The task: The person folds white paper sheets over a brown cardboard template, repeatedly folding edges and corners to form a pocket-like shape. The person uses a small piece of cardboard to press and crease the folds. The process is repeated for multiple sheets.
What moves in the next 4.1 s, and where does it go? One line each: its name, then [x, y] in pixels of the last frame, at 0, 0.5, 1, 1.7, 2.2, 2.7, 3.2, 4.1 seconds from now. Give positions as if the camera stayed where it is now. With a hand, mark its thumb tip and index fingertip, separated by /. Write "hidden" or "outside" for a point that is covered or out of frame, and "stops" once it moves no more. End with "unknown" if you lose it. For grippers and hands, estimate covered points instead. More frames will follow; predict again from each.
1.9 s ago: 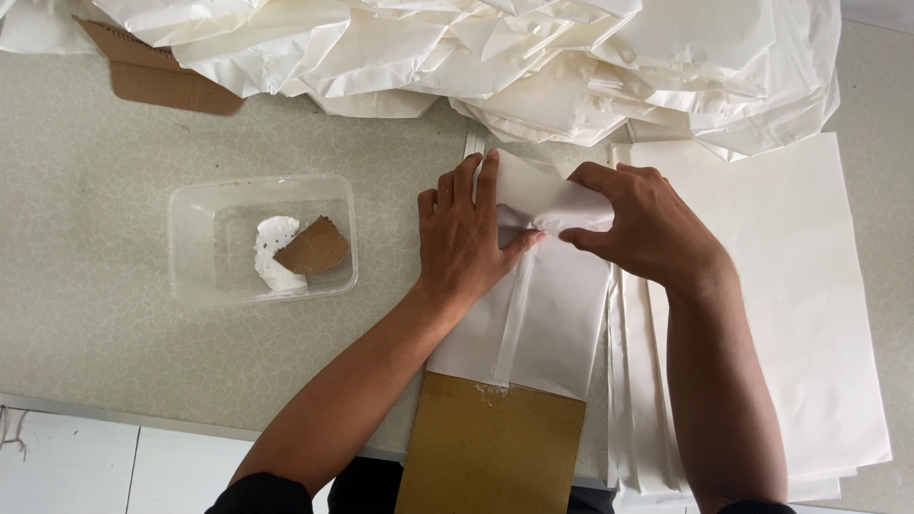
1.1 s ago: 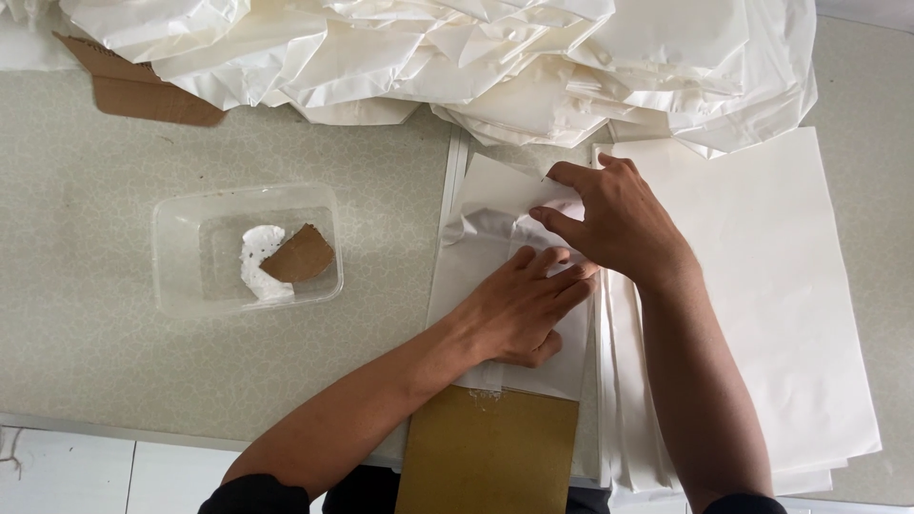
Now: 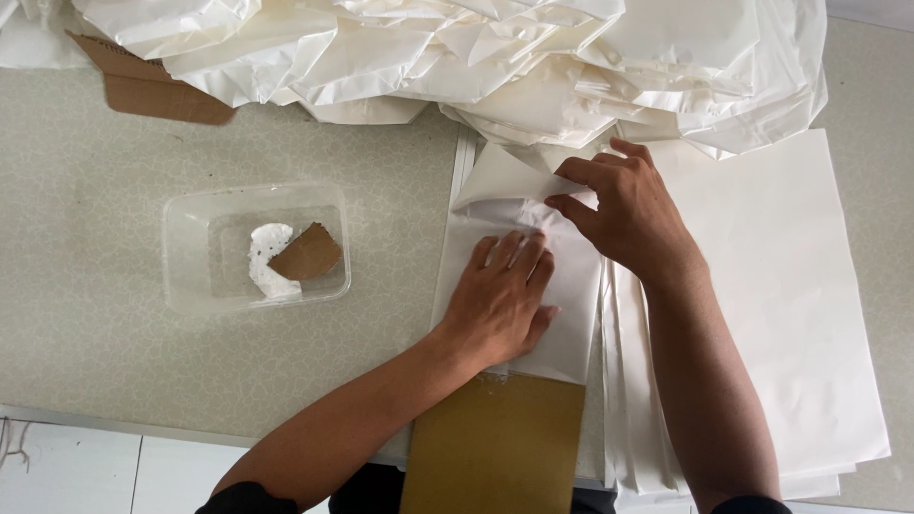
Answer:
folded white paper sheet: [523, 268] [518, 266] [514, 289] [507, 265] [509, 269] [509, 268] [515, 276] [511, 281]
left hand: [553, 309]/[548, 258] [542, 293]/[536, 244] [545, 284]/[530, 266] [452, 207]/[460, 216] [511, 237]/[470, 238] [505, 273]/[496, 218] [511, 295]/[517, 198] [515, 296]/[525, 188]
right hand: [561, 203]/[558, 188] [556, 233]/[546, 221] [563, 273]/[538, 253] [571, 178]/[575, 159] [551, 225]/[553, 212] [534, 254]/[532, 195] [534, 284]/[522, 171] [512, 311]/[523, 163]

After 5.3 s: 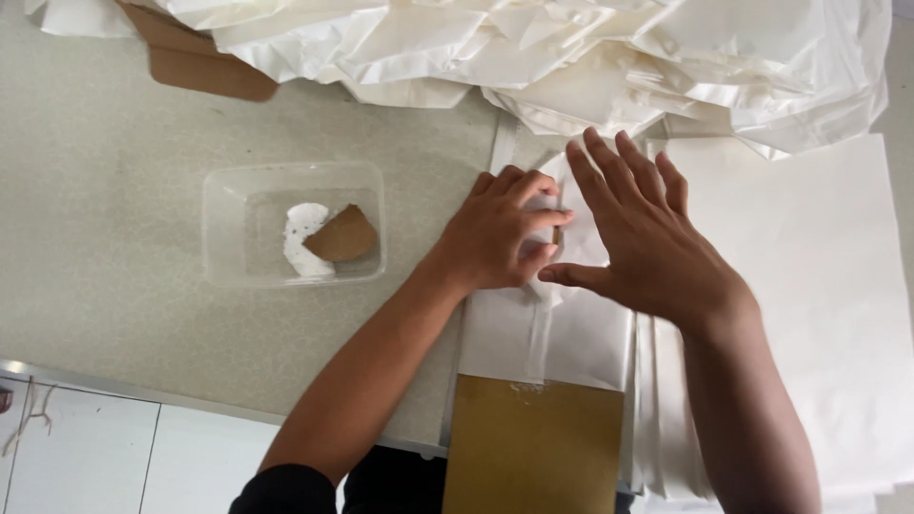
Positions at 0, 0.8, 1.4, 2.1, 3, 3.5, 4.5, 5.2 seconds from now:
folded white paper sheet: [548, 283] [558, 288] [561, 299] [558, 291] [562, 291] [559, 291] [549, 291] [546, 298]
small cardboard piece: [343, 236] [308, 232] [384, 200] [573, 274] [569, 315] [570, 332] [349, 262] [349, 262]
left hand: [550, 247]/[565, 220] [553, 264]/[568, 233] [577, 256]/[575, 234] [544, 247]/[569, 241] [546, 248]/[569, 240] [546, 250]/[570, 239] [535, 249]/[568, 207] [553, 250]/[602, 240]
right hand: [548, 279]/[570, 146] [319, 220]/[310, 237] [390, 190]/[364, 149] [593, 279]/[574, 278] [582, 317]/[576, 328] [585, 327]/[575, 344] [613, 173]/[597, 160] [601, 222]/[599, 186]

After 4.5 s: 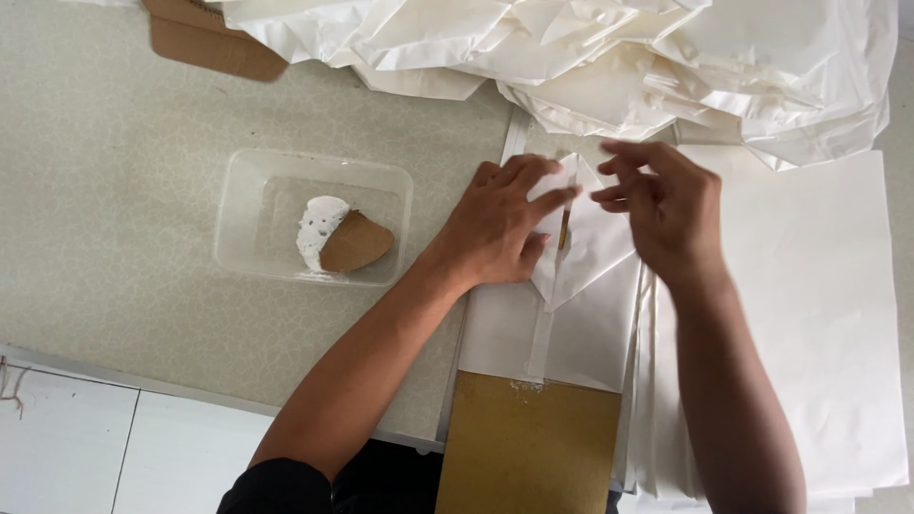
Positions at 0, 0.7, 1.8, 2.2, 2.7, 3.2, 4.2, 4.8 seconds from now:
left hand: [538, 237]/[573, 195] [557, 237]/[607, 228] [545, 220]/[559, 182] [546, 225]/[561, 169] [528, 207]/[538, 194] [540, 199]/[558, 173] [527, 196]/[538, 175] [525, 201]/[538, 178]
right hand: [621, 161]/[605, 148] [604, 211]/[603, 176] [582, 223]/[603, 169] [587, 231]/[599, 184] [587, 205]/[594, 172] [596, 203]/[601, 191] [587, 321]/[574, 303] [597, 287]/[607, 280]

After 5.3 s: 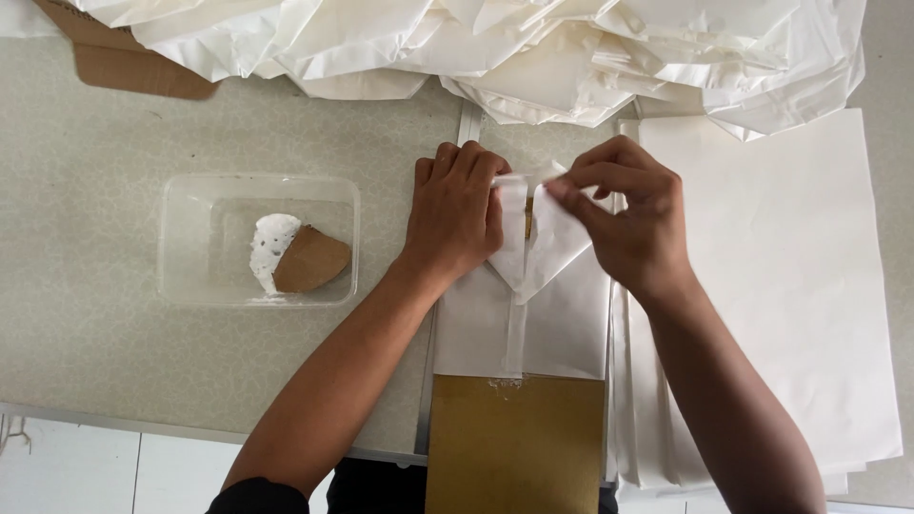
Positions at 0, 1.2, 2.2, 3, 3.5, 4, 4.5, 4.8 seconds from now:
left hand: [490, 198]/[501, 180] [474, 279]/[489, 252] [501, 252]/[492, 254] [499, 232]/[509, 225] [509, 266]/[513, 230] [512, 234]/[518, 222] [484, 211]/[508, 194] [483, 206]/[480, 196]
right hand: [548, 185]/[558, 190] [568, 291]/[524, 219] [551, 257]/[557, 260] [535, 225]/[551, 214] [530, 262]/[533, 226] [533, 237]/[528, 225] [543, 203]/[538, 188] [533, 224]/[538, 187]

